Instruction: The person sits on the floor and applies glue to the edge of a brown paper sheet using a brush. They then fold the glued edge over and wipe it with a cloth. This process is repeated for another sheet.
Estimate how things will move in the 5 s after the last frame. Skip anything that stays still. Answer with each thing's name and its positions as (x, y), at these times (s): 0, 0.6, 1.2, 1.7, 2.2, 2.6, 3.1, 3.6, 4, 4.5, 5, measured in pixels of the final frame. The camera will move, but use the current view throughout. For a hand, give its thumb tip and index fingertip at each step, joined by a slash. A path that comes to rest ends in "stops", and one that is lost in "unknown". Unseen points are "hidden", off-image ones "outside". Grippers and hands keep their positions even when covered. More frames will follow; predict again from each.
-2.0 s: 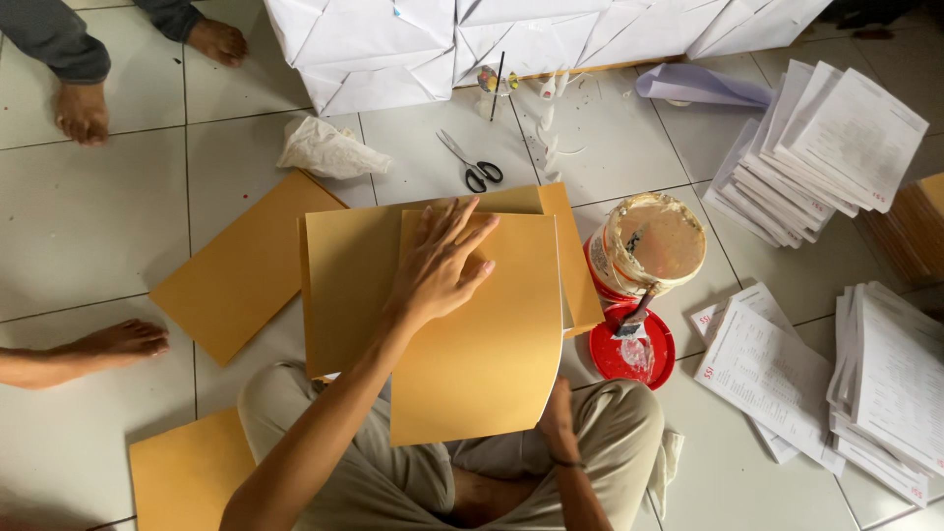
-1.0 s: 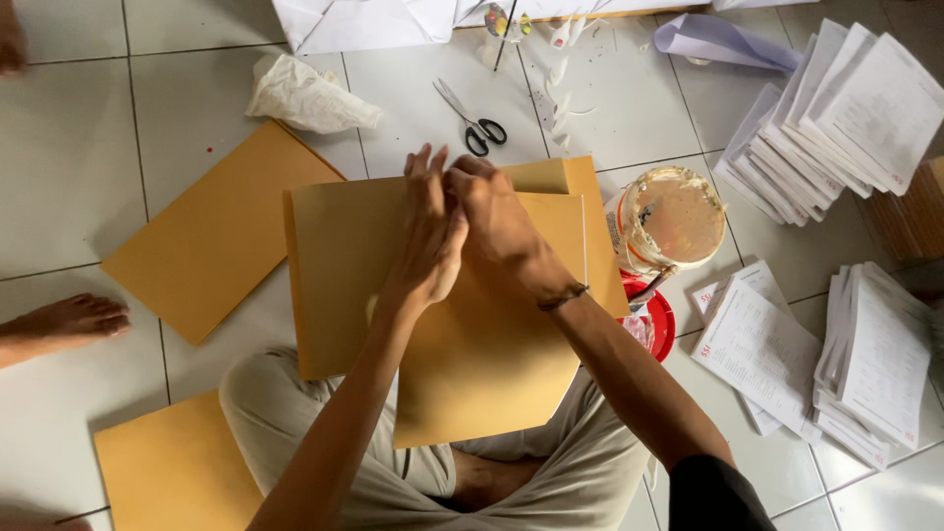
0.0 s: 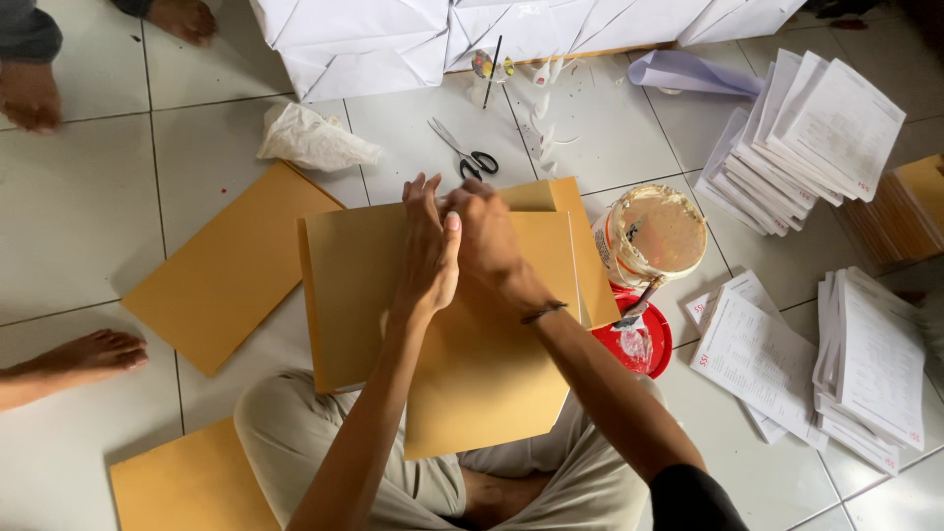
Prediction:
brown paper-covered booklet: (491, 336) (505, 332) (490, 334) (496, 380) (485, 406) (326, 494) outside outside outside outside outside
small crumpled white cloth: (573, 213) (602, 216) hidden hidden hidden (551, 371) stops
left hand: (446, 213)/(438, 177) (447, 210)/(438, 186) (432, 226)/(418, 196) (393, 365)/(364, 335) (414, 460)/(396, 449) outside outside outside outside outside (340, 349)/(322, 320)
right hand: (447, 213)/(446, 210) (595, 215)/(597, 215) (606, 343)/(580, 348) (558, 393)/(567, 399) (551, 420)/(541, 385) (392, 513)/(384, 470) outside/(250, 503) (243, 522)/(260, 481) (257, 514)/(275, 480) outside/(258, 502) (583, 370)/(582, 357)

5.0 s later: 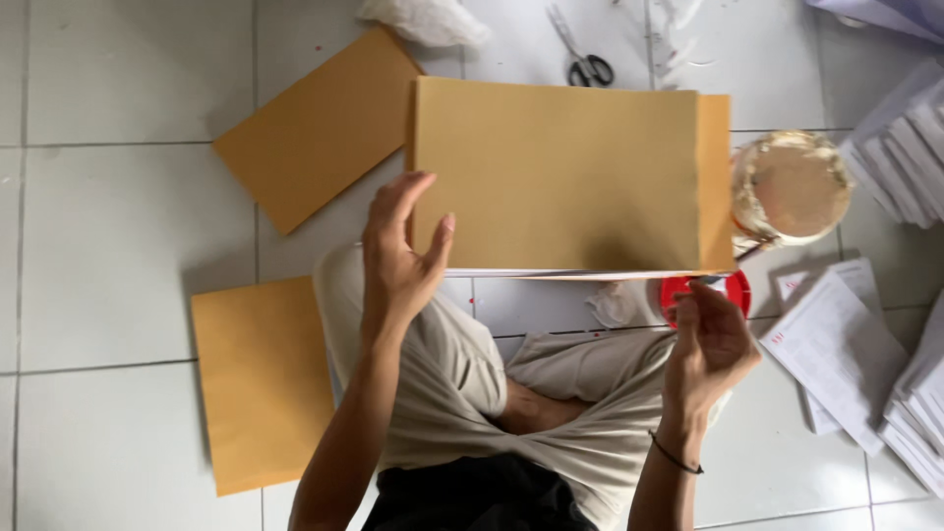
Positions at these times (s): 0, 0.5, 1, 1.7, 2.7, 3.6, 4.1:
brown paper sheet with flap: (563, 180) (563, 180) (534, 182) (540, 180) (522, 170) stops
glue brush with dark handle: (730, 265) (730, 265) (730, 265) (730, 265) (752, 306) (714, 315) (702, 312)
left hand: (443, 215)/(430, 181) (479, 204)/(466, 162) (687, 103)/(676, 102) (688, 102)/(673, 109) (690, 103)/(689, 108) (696, 103)/(694, 102) (700, 100)/(696, 104)
right hand: (685, 299)/(686, 287) (737, 292)/(757, 272) (700, 273)/(728, 258) (703, 269)/(730, 266) (785, 301)/(781, 293) (754, 313)/(749, 304) (724, 314)/(718, 302)

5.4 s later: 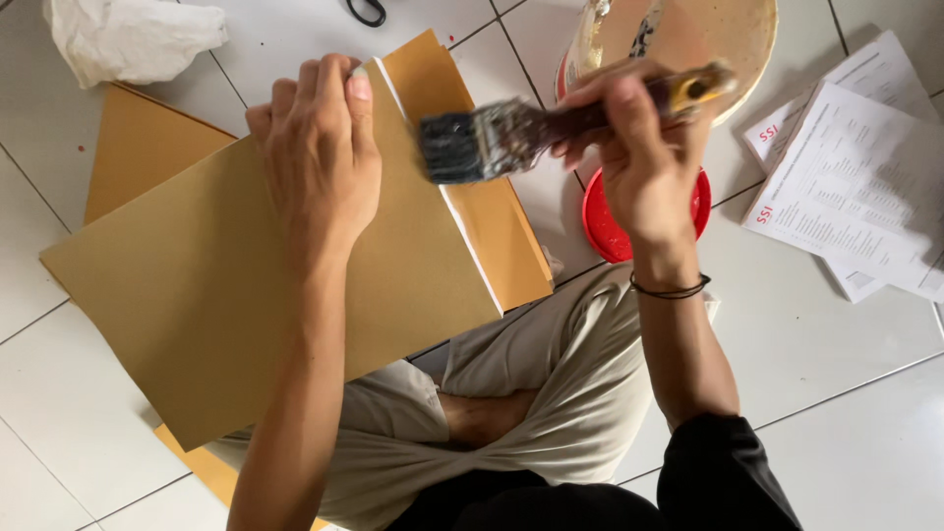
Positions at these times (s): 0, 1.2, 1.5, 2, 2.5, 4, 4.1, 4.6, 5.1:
brown paper sheet with flap: (288, 243) (323, 230) (318, 233) (312, 240) (314, 238) (315, 233) (319, 229) (305, 243) (274, 275)
glue brush with dark handle: (561, 125) (644, 313) (593, 168) (537, 46) (528, 41) outside outside (603, 157) (410, 145)
left hand: (352, 81)/(359, 87) (358, 79)/(363, 83) (357, 78)/(358, 85) (350, 76)/(358, 89) (346, 77)/(358, 92) (339, 67)/(356, 89) (338, 67)/(356, 89) (335, 67)/(353, 81) (279, 68)/(325, 83)
right hand: (629, 87)/(596, 113) (693, 292)/(645, 305) (649, 122)/(611, 150) (599, 11)/(549, 30) outside/(539, 23) outside outside (648, 112)/(603, 140) (408, 129)/(425, 134)

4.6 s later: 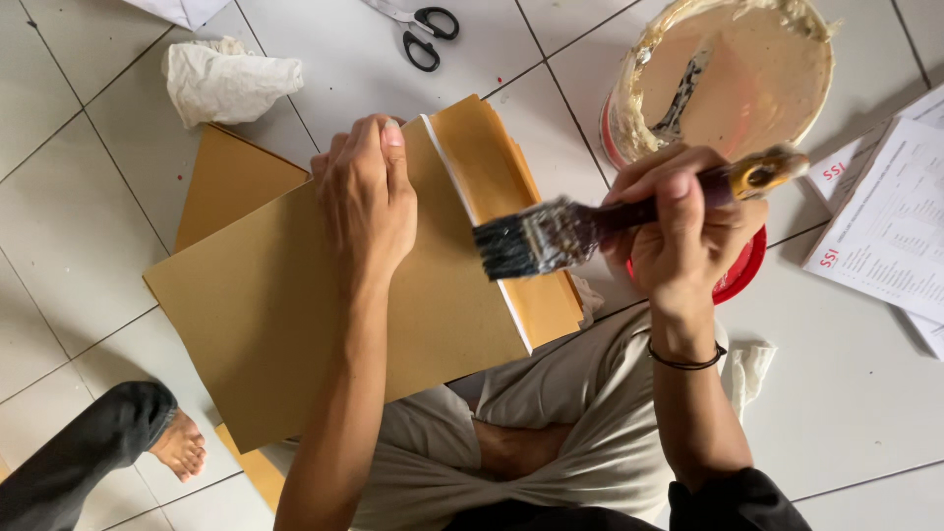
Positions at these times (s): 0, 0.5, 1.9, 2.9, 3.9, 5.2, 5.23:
brown paper sheet with flap: (351, 280) (323, 307) (318, 303) (307, 317) (320, 318) (305, 316) (303, 317)
glue brush with dark handle: (627, 215) (436, 213) (519, 511) (353, 46) (371, 70) (480, 353) (466, 328)
left hand: (386, 129)/(402, 137) (337, 134)/(376, 142) (376, 134)/(381, 148) (320, 124)/(347, 151) (334, 128)/(351, 139) (323, 130)/(348, 149) (319, 131)/(347, 151)
right hand: (671, 176)/(629, 197) (437, 200)/(452, 203) (513, 501)/(522, 498) outside/(382, 23) (328, 30)/(381, 77) (466, 312)/(482, 334) (443, 285)/(467, 308)

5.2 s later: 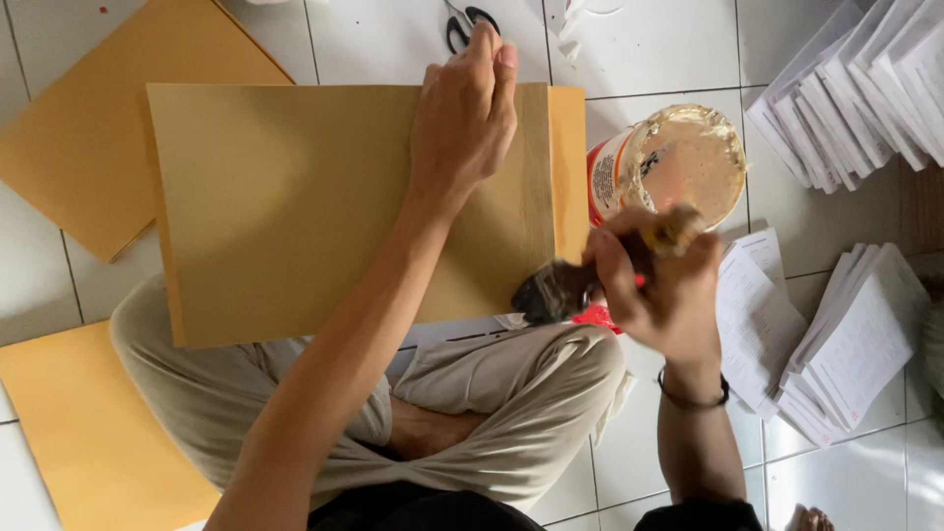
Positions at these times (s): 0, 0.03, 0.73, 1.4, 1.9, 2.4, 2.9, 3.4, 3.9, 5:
brown paper sheet with flap: (366, 209) (365, 210) (350, 203) (351, 205) (367, 215) (381, 221) (382, 218) (382, 222) (386, 213) (397, 232)
glue brush with dark handle: (593, 274) (588, 252) (561, 70) outside (571, 66) (569, 121) outside outside (656, 294) (634, 259)
left hand: (507, 47)/(499, 76) (505, 47)/(498, 77) (458, 27)/(475, 53) (472, 25)/(485, 54) (491, 27)/(494, 47) (483, 32)/(493, 49) (481, 30)/(489, 41) (469, 25)/(482, 44) (491, 39)/(498, 51) (508, 149)/(503, 177)
right hand: (606, 235)/(593, 262) (594, 208)/(586, 238) outside/(562, 39) outside outside/(590, 59) (557, 56)/(560, 104) outside outside (677, 274)/(669, 287) (581, 282)/(589, 273)

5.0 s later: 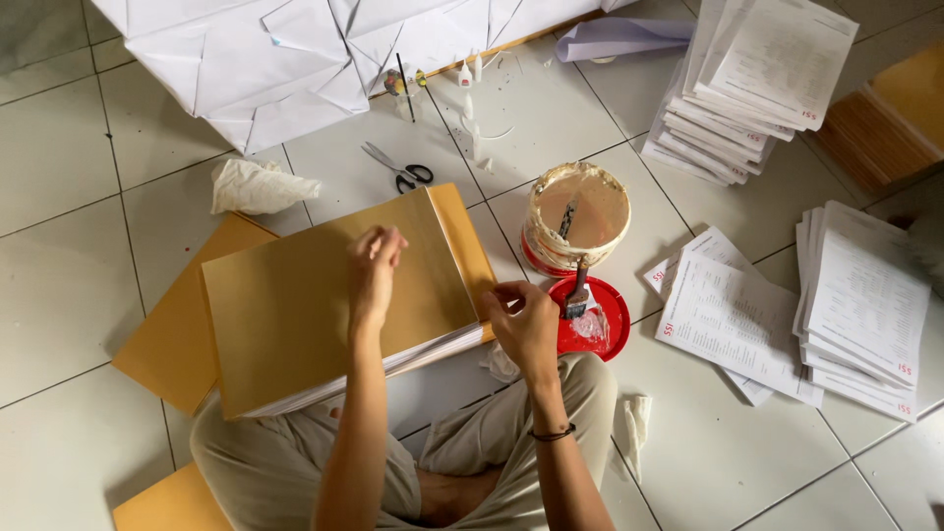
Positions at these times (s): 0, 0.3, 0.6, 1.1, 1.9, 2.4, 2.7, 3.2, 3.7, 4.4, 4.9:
brown paper sheet with flap: (342, 298) (343, 302) (341, 303) (323, 309) (331, 301) (331, 303) (326, 299) (314, 301) stops
small crumpled white cloth: (501, 363) (501, 363) (501, 363) (499, 361) (495, 359) (547, 338) (478, 302) (474, 313) (468, 299) (463, 243) (472, 293)
left hand: (393, 228)/(403, 246) (414, 256)/(424, 268) (415, 259)/(424, 272) (450, 258)/(440, 283) (453, 279)/(441, 296) (449, 285)/(438, 298) (448, 283)/(438, 296) (443, 282)/(437, 296) (434, 242)/(423, 260) (428, 238)/(420, 253) (423, 234)/(416, 254)
right hand: (484, 298)/(494, 292) (486, 298)/(493, 301) (492, 301)/(496, 292) (457, 307)/(452, 317) (492, 360)/(500, 342) (529, 339)/(540, 333) (468, 302)/(466, 295) (469, 316)/(457, 301) (462, 313)/(473, 295) (452, 258)/(461, 241) (461, 305)/(474, 285)

